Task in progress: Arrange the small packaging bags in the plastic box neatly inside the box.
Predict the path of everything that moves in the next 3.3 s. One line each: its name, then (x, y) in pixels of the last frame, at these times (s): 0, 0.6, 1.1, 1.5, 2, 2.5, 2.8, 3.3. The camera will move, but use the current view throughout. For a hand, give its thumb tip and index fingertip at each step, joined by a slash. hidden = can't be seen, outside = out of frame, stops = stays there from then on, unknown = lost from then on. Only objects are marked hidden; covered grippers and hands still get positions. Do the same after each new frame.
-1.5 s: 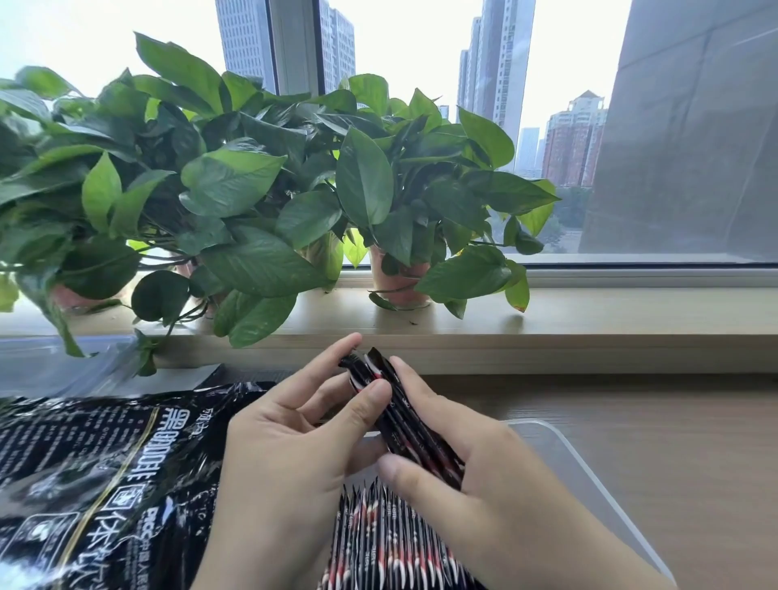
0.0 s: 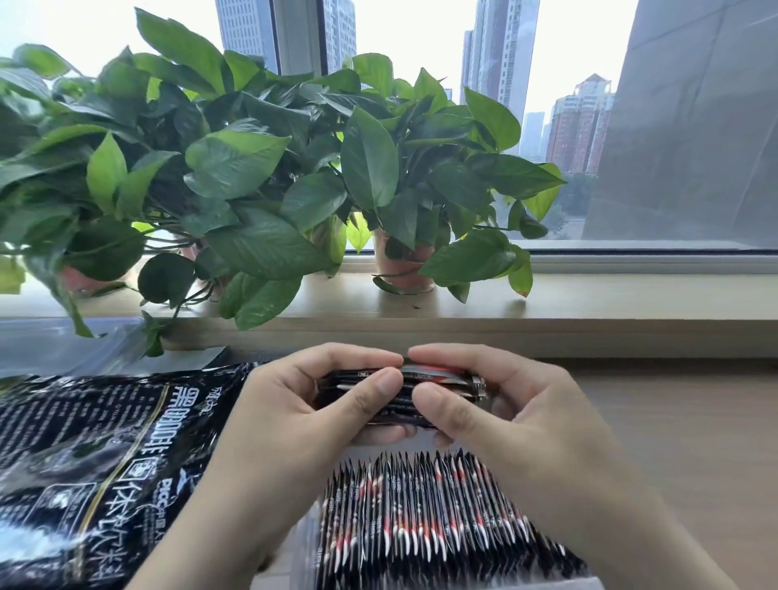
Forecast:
stack of small black and red sachets: (405, 393) (408, 496) (405, 544) (403, 565) (404, 576) (410, 587) (405, 589) (392, 589)
left hand: (395, 390)/(401, 365) (410, 528)/(440, 460) outside/(437, 510) (414, 586)/(444, 521) outside/(433, 563) outside/(410, 575) outside/(406, 575) (412, 550)/(385, 532)
right hand: (416, 405)/(409, 364) (421, 524)/(390, 491) (431, 577)/(409, 537) (418, 589)/(406, 554) outside/(431, 566) (451, 532)/(486, 557) (438, 535)/(466, 570) (458, 476)/(485, 537)

